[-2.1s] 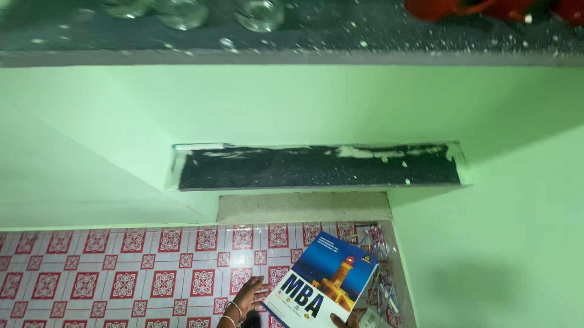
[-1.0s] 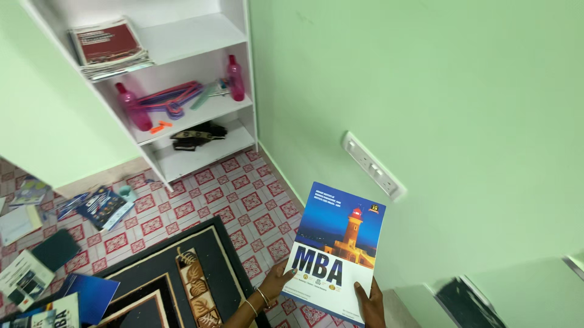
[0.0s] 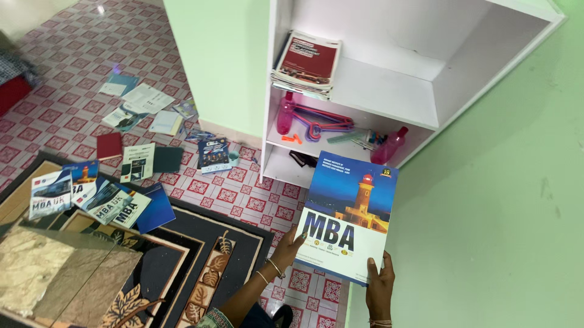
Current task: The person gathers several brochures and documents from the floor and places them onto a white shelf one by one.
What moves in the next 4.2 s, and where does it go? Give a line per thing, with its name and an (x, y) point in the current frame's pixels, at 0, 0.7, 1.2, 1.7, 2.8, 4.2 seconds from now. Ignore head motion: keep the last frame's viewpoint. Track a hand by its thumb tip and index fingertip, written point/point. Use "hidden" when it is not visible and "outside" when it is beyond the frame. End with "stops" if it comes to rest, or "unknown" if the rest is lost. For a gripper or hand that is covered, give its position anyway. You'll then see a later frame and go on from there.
MBA brochure with lighthouse cover: (347, 217) (333, 144) (326, 127) (316, 104) (364, 105) (364, 105)
left hand: (306, 236)/(309, 225) (277, 143)/(279, 136) (272, 121)/(276, 113) (272, 99)/(275, 93) (237, 127)/(237, 123) (185, 205)/(180, 208)
right hand: (370, 260)/(374, 250) (335, 159)/(339, 153) (334, 129)/(337, 125) (326, 107)/(335, 103) (247, 112)/(248, 106) (196, 199)/(196, 200)

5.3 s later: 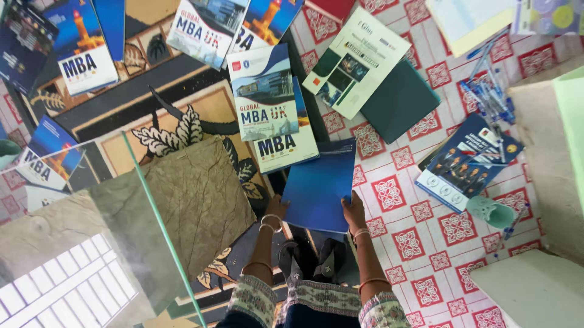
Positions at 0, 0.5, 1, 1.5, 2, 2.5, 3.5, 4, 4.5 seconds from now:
plain blue brochure: (319, 187) (324, 306) outside outside outside outside outside outside outside
left hand: (289, 201)/(284, 202) outside/(284, 304) outside outside outside outside outside outside outside
right hand: (343, 199)/(345, 191) outside/(366, 313) outside outside outside outside outside outside outside

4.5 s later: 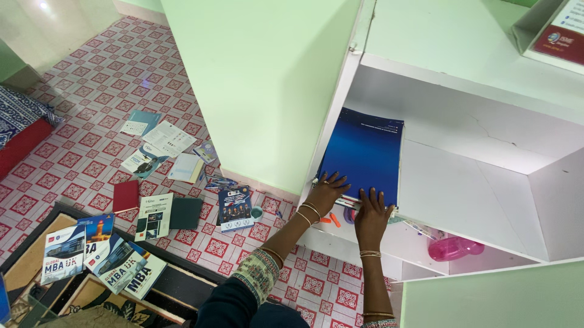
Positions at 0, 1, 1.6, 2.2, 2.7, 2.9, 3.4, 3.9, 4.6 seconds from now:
white Global MBA UK brochure: (115, 263) (115, 263) (115, 263) (115, 263) (115, 263) (151, 243) (159, 246) (140, 242) (101, 221)
left hand: (336, 195)/(349, 185) (230, 271)/(232, 265) (156, 280)/(158, 278) (147, 268)/(151, 269) (156, 262)/(150, 264) (153, 263)/(143, 270) (154, 264)/(153, 267) (134, 260)/(133, 263) (94, 248)/(96, 248)
right hand: (365, 205)/(363, 191) (235, 255)/(228, 246) (154, 265)/(152, 265) (151, 250)/(154, 252) (166, 241)/(165, 237) (170, 238)/(168, 234) (173, 241)/(174, 236) (151, 233)/(156, 230) (117, 211)/(129, 202)

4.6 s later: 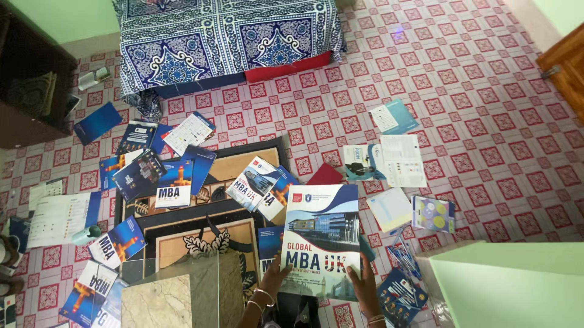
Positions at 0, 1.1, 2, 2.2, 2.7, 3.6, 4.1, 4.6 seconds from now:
white Global MBA UK brochure: (321, 241) outside outside outside outside outside outside hidden
left hand: (292, 266)/(291, 256) outside outside outside outside outside outside outside
right hand: (348, 266)/(360, 252) outside outside outside outside outside outside outside

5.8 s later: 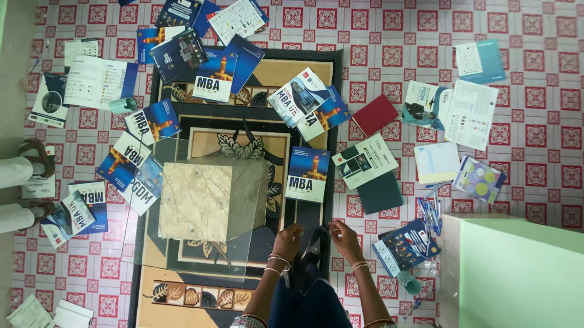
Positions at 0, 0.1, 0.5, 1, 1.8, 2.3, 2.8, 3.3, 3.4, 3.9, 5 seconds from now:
MBA brochure with lighthouse cover: (308, 174) (308, 174) (308, 174) (313, 150) (314, 161) (316, 164) (336, 167) (372, 182) (383, 194) (439, 271) outside
left hand: (299, 232)/(301, 229) (301, 218)/(303, 215) (315, 184)/(316, 178) (307, 169)/(301, 158) (302, 166)/(296, 167) (302, 169)/(299, 166) (297, 162)/(300, 162) (319, 171)/(319, 178) (332, 187)/(335, 189) (372, 259)/(385, 238) outside
right hand: (331, 231)/(329, 223) (330, 216)/(328, 210) (333, 175)/(331, 173) (327, 164)/(330, 159) (327, 169)/(331, 165) (333, 168)/(336, 167) (361, 182)/(364, 176) (398, 210)/(404, 200) (408, 224)/(415, 213) (453, 315)/(465, 302) outside

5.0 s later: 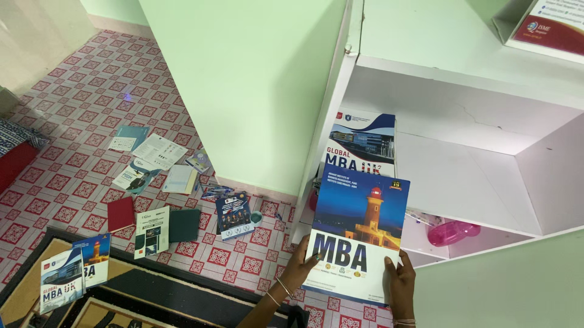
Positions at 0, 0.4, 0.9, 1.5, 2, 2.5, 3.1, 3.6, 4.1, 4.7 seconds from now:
MBA brochure with lighthouse cover: (357, 234) (373, 197) (373, 163) (366, 158) (376, 152) (410, 161) hidden hidden hidden hidden
left hand: (319, 256)/(316, 234) (339, 215)/(329, 193) (343, 209)/(347, 196) (334, 208)/(338, 188) (340, 208)/(342, 192) (292, 231)/(290, 223) (181, 279)/(179, 274) (136, 279)/(137, 275) (121, 246)/(121, 244) (147, 238)/(143, 236)
right hand: (386, 259)/(390, 247) (409, 211)/(418, 201) (401, 192)/(407, 179) (393, 189)/(393, 176) (400, 190)/(404, 179) (333, 211)/(333, 202) (208, 248)/(204, 242) (165, 259)/(162, 258) (147, 228)/(147, 229) (159, 229)/(161, 228)

